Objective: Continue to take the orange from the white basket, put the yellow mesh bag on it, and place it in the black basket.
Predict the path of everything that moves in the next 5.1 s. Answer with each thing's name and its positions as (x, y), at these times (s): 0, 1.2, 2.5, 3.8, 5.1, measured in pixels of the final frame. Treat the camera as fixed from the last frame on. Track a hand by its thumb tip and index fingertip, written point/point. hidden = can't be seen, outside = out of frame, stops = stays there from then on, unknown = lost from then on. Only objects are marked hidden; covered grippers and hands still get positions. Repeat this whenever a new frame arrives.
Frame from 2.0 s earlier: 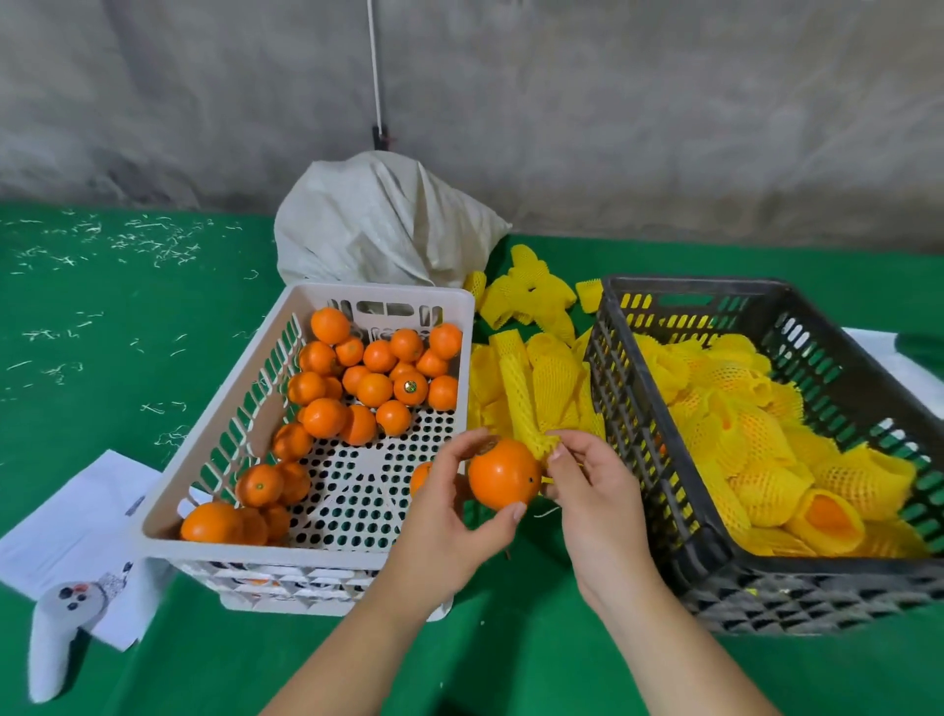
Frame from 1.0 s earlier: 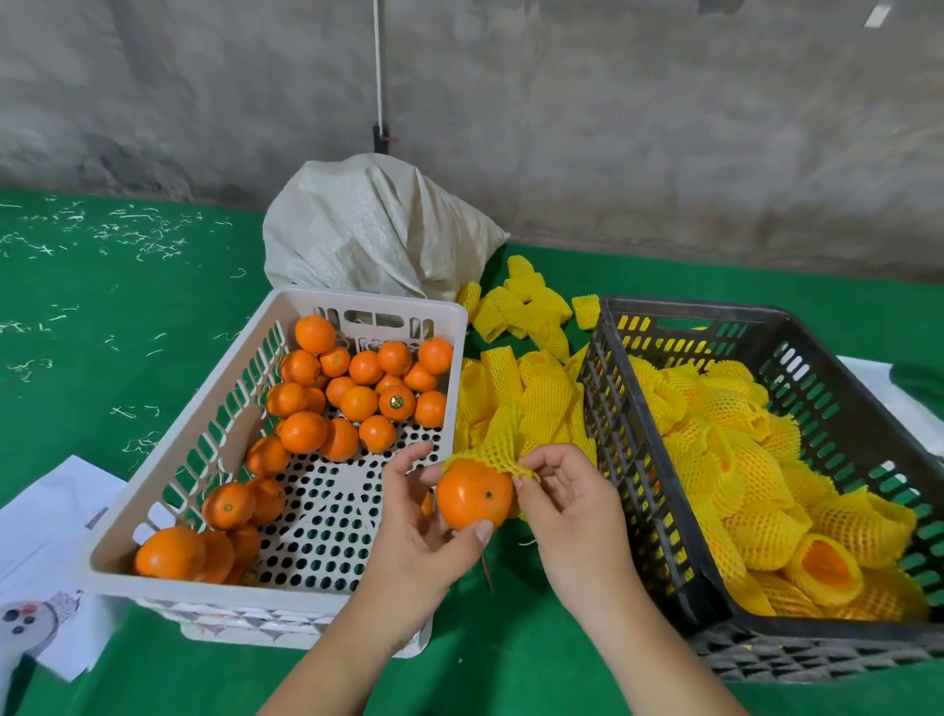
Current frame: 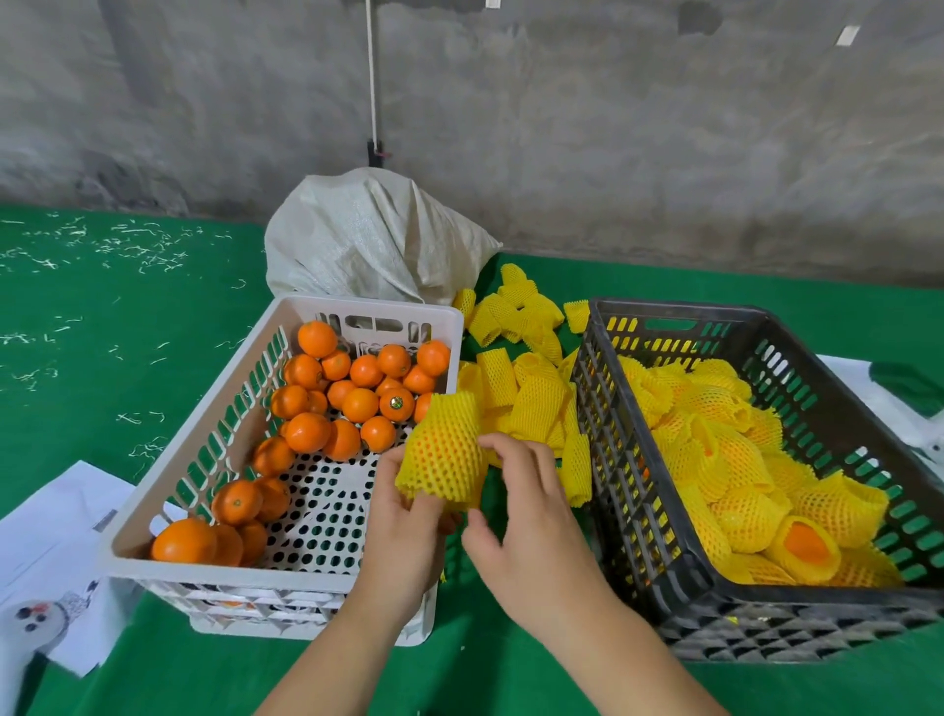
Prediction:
orange: (441, 465) (657, 360) stops
yellow mesh bag: (443, 449) (649, 358) stops
orange: (412, 494) (412, 494) (402, 455) (468, 474) (473, 474)
yellow mesh bag: (575, 469) (575, 469) (533, 472) (506, 423) (473, 437)
left hand: (446, 492)/(439, 456) (474, 484)/(486, 468) (443, 469)/(395, 407) (501, 499)/(460, 435) (461, 479)/(452, 429)
right hand: (467, 506)/(477, 439) (570, 403)/(610, 342) (560, 481)/(553, 467) (516, 456)/(509, 448) (472, 492)/(485, 430)

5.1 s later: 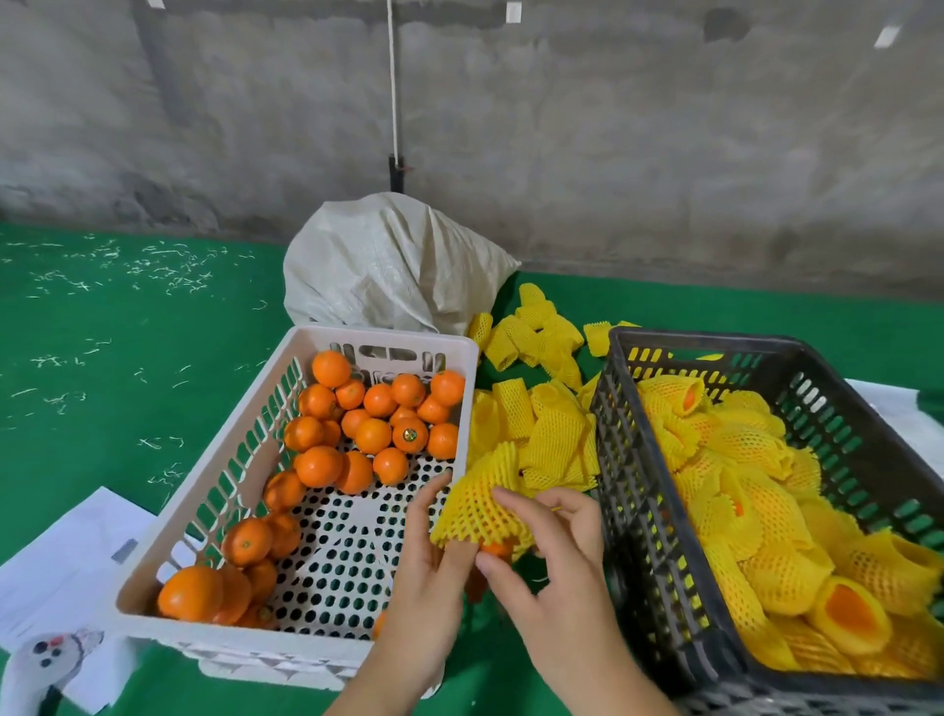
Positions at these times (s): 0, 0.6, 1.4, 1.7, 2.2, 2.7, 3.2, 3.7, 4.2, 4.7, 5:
orange: (484, 528) (493, 518) (508, 543) (648, 521) (834, 526) stops
yellow mesh bag: (482, 499) (493, 493) (511, 524) (652, 504) (844, 527) stops
orange: (381, 624) (381, 624) (381, 624) (381, 624) (381, 624) (381, 624) (412, 637) (411, 511) (481, 546) (475, 569) (477, 541)
yellow mesh bag: hidden hidden (574, 526) (574, 526) (574, 526) (574, 526) (495, 486) (508, 520) (515, 505) (513, 524) (524, 512)
left hand: (470, 539)/(461, 482) (501, 540)/(465, 483) (536, 577)/(479, 497) (513, 567)/(490, 497) (468, 541)/(474, 513) (438, 512)/(440, 501) (390, 650)/(417, 604) (434, 521)/(417, 507) (487, 560)/(487, 547) (461, 585)/(486, 561) (488, 564)/(481, 516)
right hand: (481, 559)/(495, 492) (531, 535)/(527, 514) (515, 527)/(518, 492) (644, 514)/(646, 490) (702, 499)/(699, 481) (529, 572)/(526, 544) (498, 505)/(502, 508) (535, 525)/(532, 517) (510, 522)/(513, 504) (506, 530)/(510, 516) (526, 531)/(524, 526)

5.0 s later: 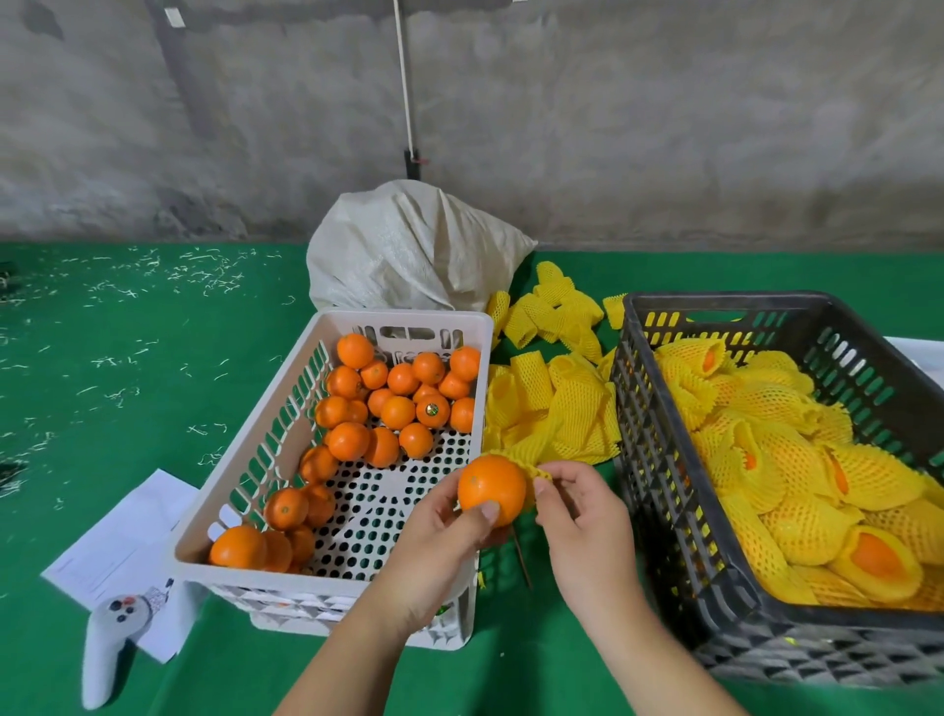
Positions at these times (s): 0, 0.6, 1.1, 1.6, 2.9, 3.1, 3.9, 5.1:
orange: (491, 490) (489, 494) (469, 489) (512, 496) (534, 508) (539, 514) (555, 496) (498, 482)
yellow mesh bag: (527, 450) (520, 455) (479, 460) (519, 458) (530, 483) (533, 494) (552, 491) (497, 479)
left hand: (501, 509)/(496, 472) (516, 512)/(495, 460) (494, 513)/(470, 462) (523, 526)/(502, 467) (493, 502)/(497, 488) (503, 516)/(509, 502) (506, 507)/(501, 486) (503, 496)/(486, 457)
right hand: (538, 481)/(536, 475) (523, 512)/(521, 496) (507, 525)/(507, 505) (560, 493)/(552, 472) (513, 514)/(555, 467) (516, 521)/(559, 477) (546, 527)/(576, 457) (500, 522)/(522, 443)

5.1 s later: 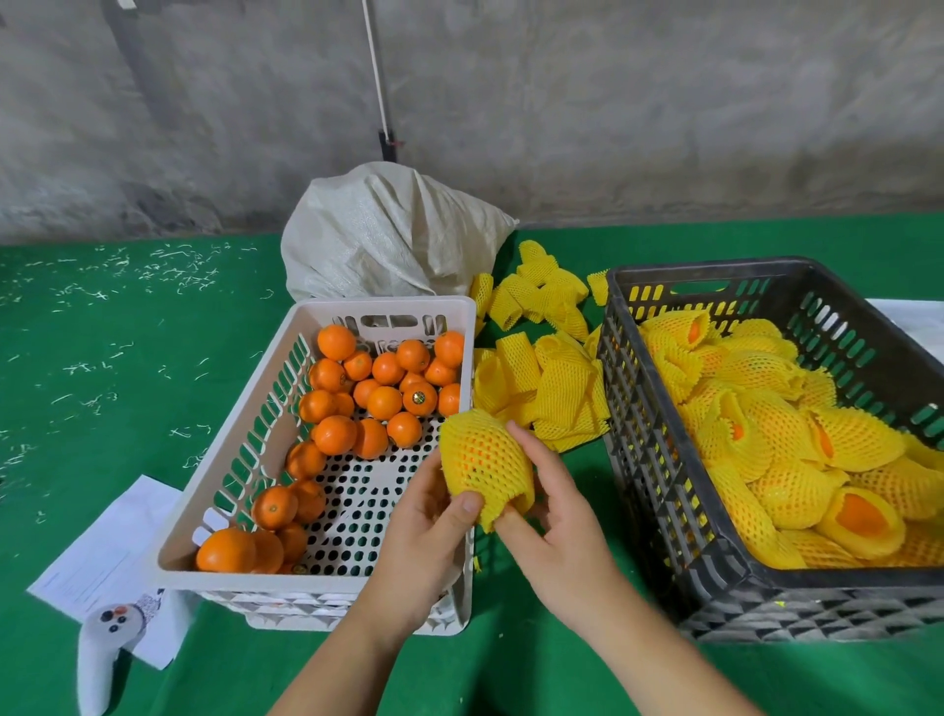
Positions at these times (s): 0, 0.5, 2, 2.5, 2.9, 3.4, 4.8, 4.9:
orange: (487, 468) (676, 398) (722, 313) stops
yellow mesh bag: (485, 465) (672, 394) (724, 319) stops
orange with sticker: (419, 397) (419, 397) (419, 397) (419, 397) (420, 400) (419, 396) (442, 460) (441, 462)
yellow mesh bag: (561, 390) (561, 390) (561, 390) (561, 390) (561, 390) (568, 376) (517, 402) (517, 402)
left hand: (489, 483)/(471, 444) (482, 494)/(470, 443) (443, 410)/(447, 402) (429, 437)/(430, 382) (414, 418)/(427, 386) (444, 383)/(418, 370) (473, 454)/(430, 421) (470, 458)/(429, 424)
right hand: (488, 510)/(507, 429) (683, 393)/(726, 349) (556, 443)/(558, 423) (560, 445)/(547, 418) (560, 443)/(551, 416) (578, 436)/(566, 395) (542, 362)/(542, 359) (528, 395)/(529, 386)

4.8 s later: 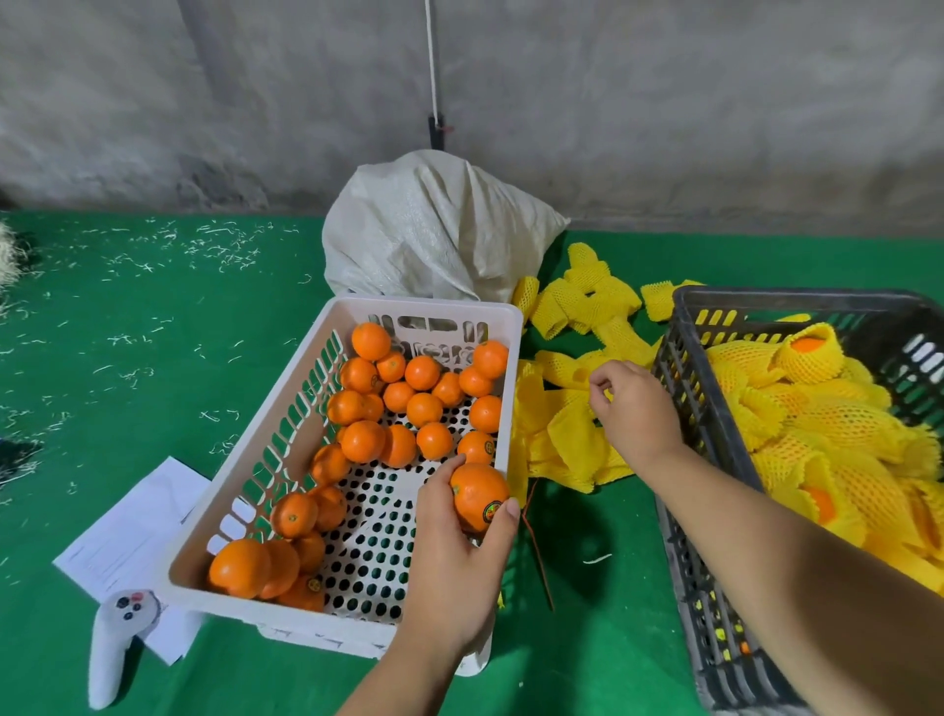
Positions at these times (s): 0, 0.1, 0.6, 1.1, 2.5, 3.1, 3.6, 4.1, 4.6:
orange with sticker: (478, 496) (476, 498) (480, 499) (495, 520) (491, 507) (497, 504) (499, 490) (524, 519) (551, 522)
yellow mesh bag: (580, 435) (580, 435) (550, 440) (537, 454) (502, 465) (485, 472) (492, 481) (519, 518) (547, 519)
left hand: (515, 500)/(469, 453) (512, 503)/(467, 456) (518, 506)/(469, 453) (505, 527)/(497, 483) (511, 547)/(485, 465) (503, 534)/(486, 465) (500, 531)/(477, 478) (520, 574)/(502, 486) (482, 529)/(508, 493)
right hand: (595, 389)/(594, 385) (575, 423)/(576, 413) (556, 475)/(559, 455) (580, 476)/(573, 447) (524, 531)/(504, 512) (521, 532)/(495, 474) (522, 557)/(502, 536) (466, 581)/(533, 489) (499, 552)/(547, 488)

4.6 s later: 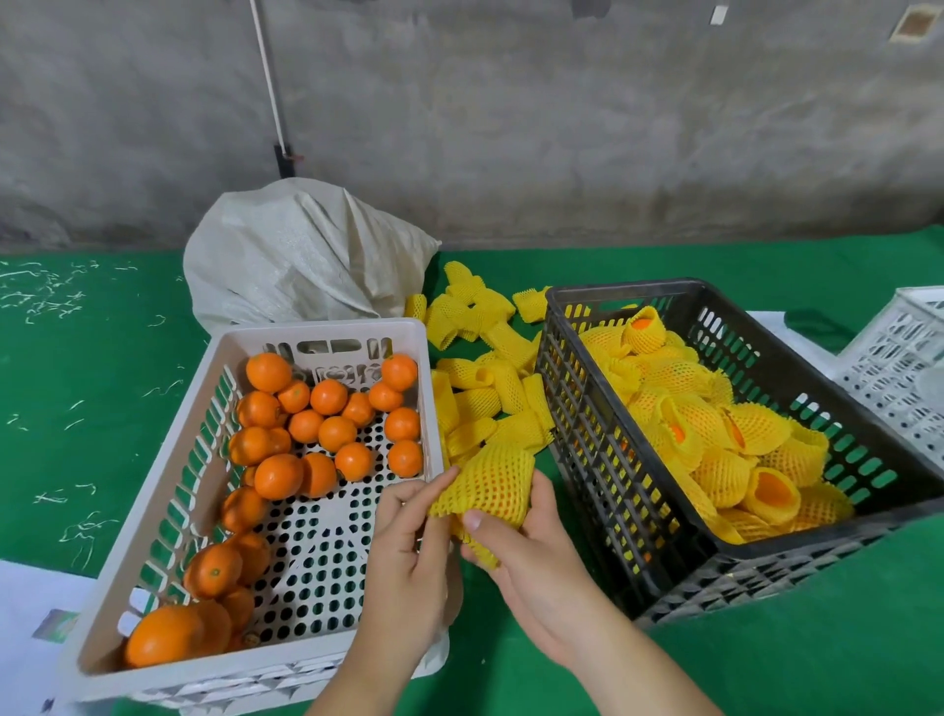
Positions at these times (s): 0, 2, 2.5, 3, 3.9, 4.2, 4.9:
orange with sticker: (487, 499) (629, 359) stops
yellow mesh bag: (487, 493) (629, 356) stops
orange: hidden hidden hidden hidden (386, 560) (416, 582) (461, 616)
yellow mesh bag: (518, 433) (518, 433) (500, 443) (480, 456) (488, 466) (473, 467) (472, 474)
left hand: (437, 512)/(457, 470) (318, 642)/(322, 583) unknown
right hand: (461, 521)/(488, 459) (465, 512)/(453, 497) unknown

